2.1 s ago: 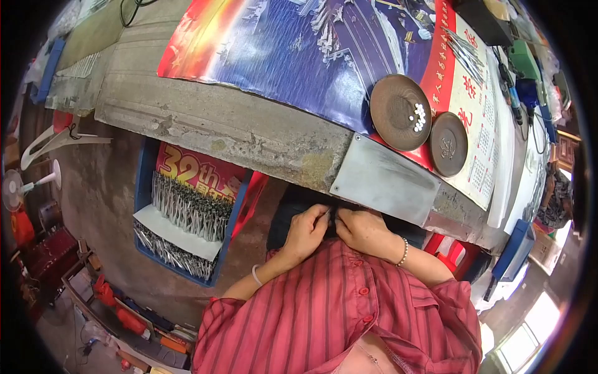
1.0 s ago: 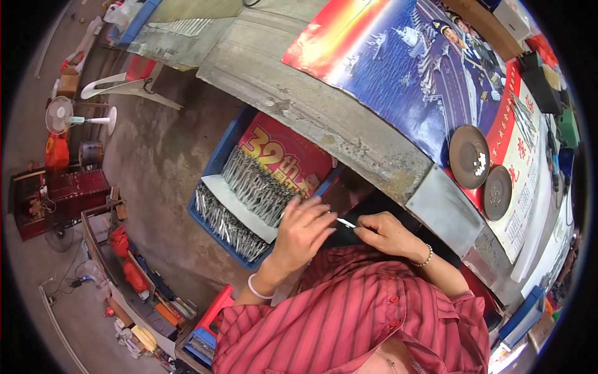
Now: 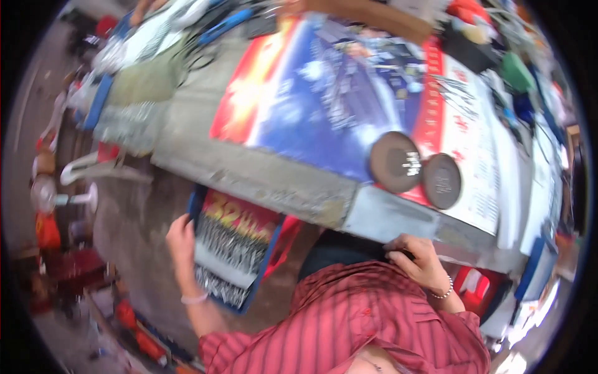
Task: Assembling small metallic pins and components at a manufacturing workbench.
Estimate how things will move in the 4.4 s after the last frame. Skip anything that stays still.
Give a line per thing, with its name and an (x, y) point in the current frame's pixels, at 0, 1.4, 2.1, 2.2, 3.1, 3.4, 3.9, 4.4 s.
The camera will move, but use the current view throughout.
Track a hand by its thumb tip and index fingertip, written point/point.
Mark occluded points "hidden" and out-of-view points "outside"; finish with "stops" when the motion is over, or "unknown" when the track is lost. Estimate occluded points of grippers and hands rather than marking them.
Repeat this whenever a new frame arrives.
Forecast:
slender silver metal pin: hidden hidden hidden (445, 131) (394, 211) (391, 212) (408, 212) (422, 223)
left hand: (188, 224)/(187, 216) (451, 122)/(465, 93) (438, 138)/(444, 132) (438, 137)/(445, 131) (391, 218)/(395, 204) (389, 217)/(394, 208) (405, 219)/(411, 211) (418, 227)/(421, 223)
right hand: (392, 256)/(391, 250) (443, 239)/(452, 235) (444, 235)/(451, 231) (444, 235)/(452, 231) (438, 184)/(439, 180) (429, 176)/(429, 173) (448, 180)/(453, 179) (454, 197)/(451, 195)

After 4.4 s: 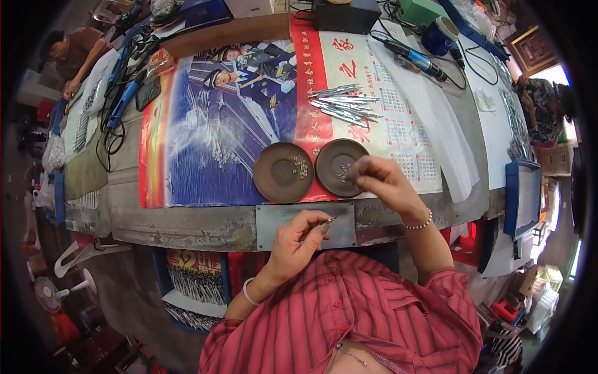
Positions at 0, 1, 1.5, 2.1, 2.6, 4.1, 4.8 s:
slender silver metal pin: (327, 222) (312, 251) (289, 226) (277, 218) (289, 210) (309, 221) (319, 217)
left hand: (322, 227)/(326, 221) (322, 264)/(319, 254) (284, 230)/(288, 220) (279, 226)/(279, 214) (288, 217)/(287, 205) (312, 238)/(305, 224) (315, 233)/(314, 220)
right hand: (358, 181)/(353, 180) (337, 260)/(330, 251) (309, 180)/(309, 172) (301, 184)/(303, 182) (309, 211)/(305, 203) (309, 227)/(316, 220) (305, 225)/(316, 223)

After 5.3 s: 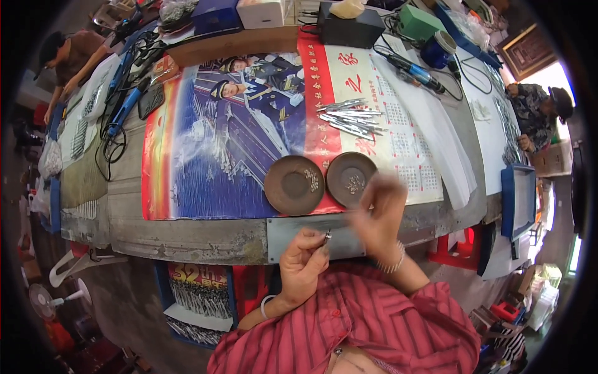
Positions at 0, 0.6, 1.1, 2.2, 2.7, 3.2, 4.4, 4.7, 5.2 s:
slender silver metal pin: (326, 237) (323, 238) (348, 223) (334, 227) (332, 252) (329, 250) (324, 252) (322, 247) (319, 249)
left hand: (325, 249)/(322, 238) (317, 248)/(320, 238) (336, 231)/(345, 223) (324, 236)/(334, 226) (324, 266)/(327, 250) (323, 262)/(322, 252) (316, 264)/(315, 253) (318, 262)/(317, 251) (313, 261)/(310, 245)
right hand: (336, 222)/(362, 192) (367, 203)/(385, 181) (391, 218)/(395, 215) (356, 244)/(361, 239) (330, 256)/(338, 250) (327, 251)/(338, 247) (323, 255)/(330, 250) (325, 254)/(330, 249) (319, 253)/(326, 248)

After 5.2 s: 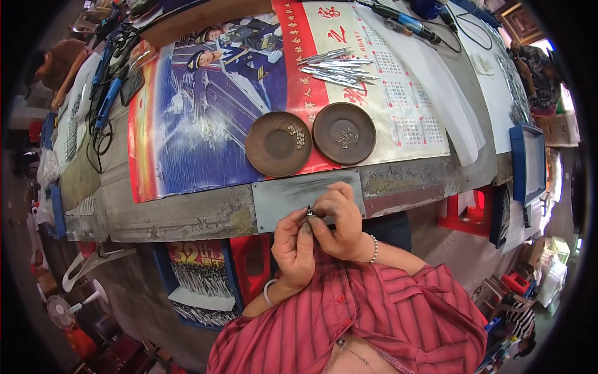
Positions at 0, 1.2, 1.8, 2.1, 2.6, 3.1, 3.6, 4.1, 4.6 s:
slender silver metal pin: (309, 213) (310, 216) (311, 220) (322, 208) (309, 208) (306, 209) (312, 219) (301, 229) (300, 225)
left hand: (305, 228)/(300, 210) (304, 230)/(301, 218) (307, 231)/(303, 220) (318, 234)/(317, 209) (306, 228)/(302, 214) (303, 229)/(298, 218) (301, 233)/(302, 204) (299, 243)/(291, 223) (299, 245)/(293, 223)
right hand: (310, 218)/(317, 211) (309, 221)/(315, 214) (313, 216)/(318, 215) (323, 204)/(324, 205) (305, 218)/(311, 213) (305, 221)/(310, 215) (314, 215)/(318, 212) (296, 233)/(303, 225) (300, 232)/(307, 223)

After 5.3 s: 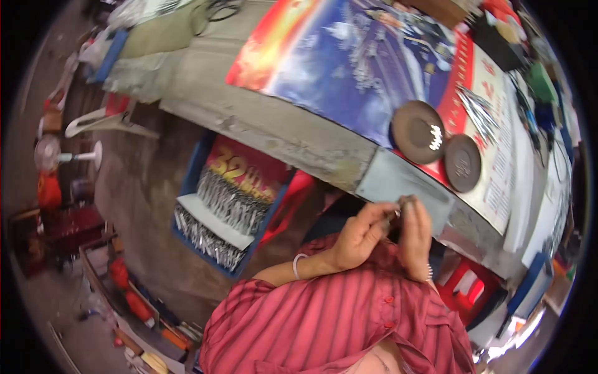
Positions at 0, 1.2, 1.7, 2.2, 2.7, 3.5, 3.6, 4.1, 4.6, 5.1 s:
slender silver metal pin: hidden hidden hidden (462, 126) (412, 188) (416, 183) (421, 187) (421, 190) (439, 206) (450, 229)
left hand: (381, 224)/(388, 203) (434, 139)/(448, 135) (467, 132)/(471, 126) (458, 122)/(461, 119) (407, 197)/(412, 185) (413, 189)/(416, 181) (417, 191)/(420, 184) (417, 194)/(421, 187) (434, 207)/(437, 202) (434, 227)/(441, 217)
right hand: (404, 209)/(398, 210) (463, 233)/(466, 229) (452, 229)/(458, 228) (457, 227)/(465, 225) (460, 168)/(466, 165) (476, 172)/(479, 170) (469, 172)/(475, 168) (452, 165)/(458, 158) (471, 201)/(472, 195) (461, 220)/(454, 207)

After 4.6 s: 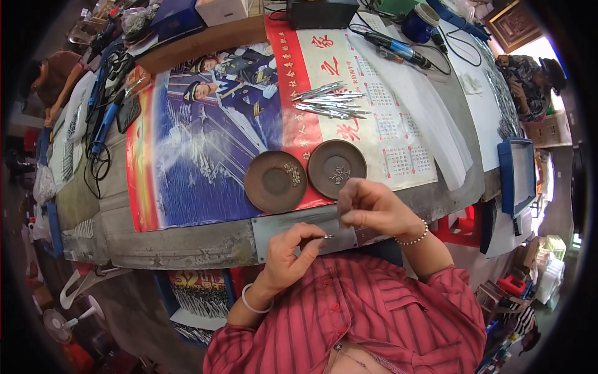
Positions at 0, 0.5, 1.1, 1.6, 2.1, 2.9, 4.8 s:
slender silver metal pin: (323, 237) (332, 261) (324, 265) (303, 248) (286, 234) hidden (301, 237)
left hand: (319, 241)/(319, 236) (322, 262)/(317, 257) (320, 270)/(308, 262) (299, 259)/(295, 252) (280, 240)/(283, 229) unknown
right hand: (346, 218)/(347, 210) (331, 254)/(322, 244) (321, 263)/(321, 257) (312, 266)/(304, 255) (314, 189)/(306, 181) (315, 205)/(303, 196) (303, 239)/(308, 227)

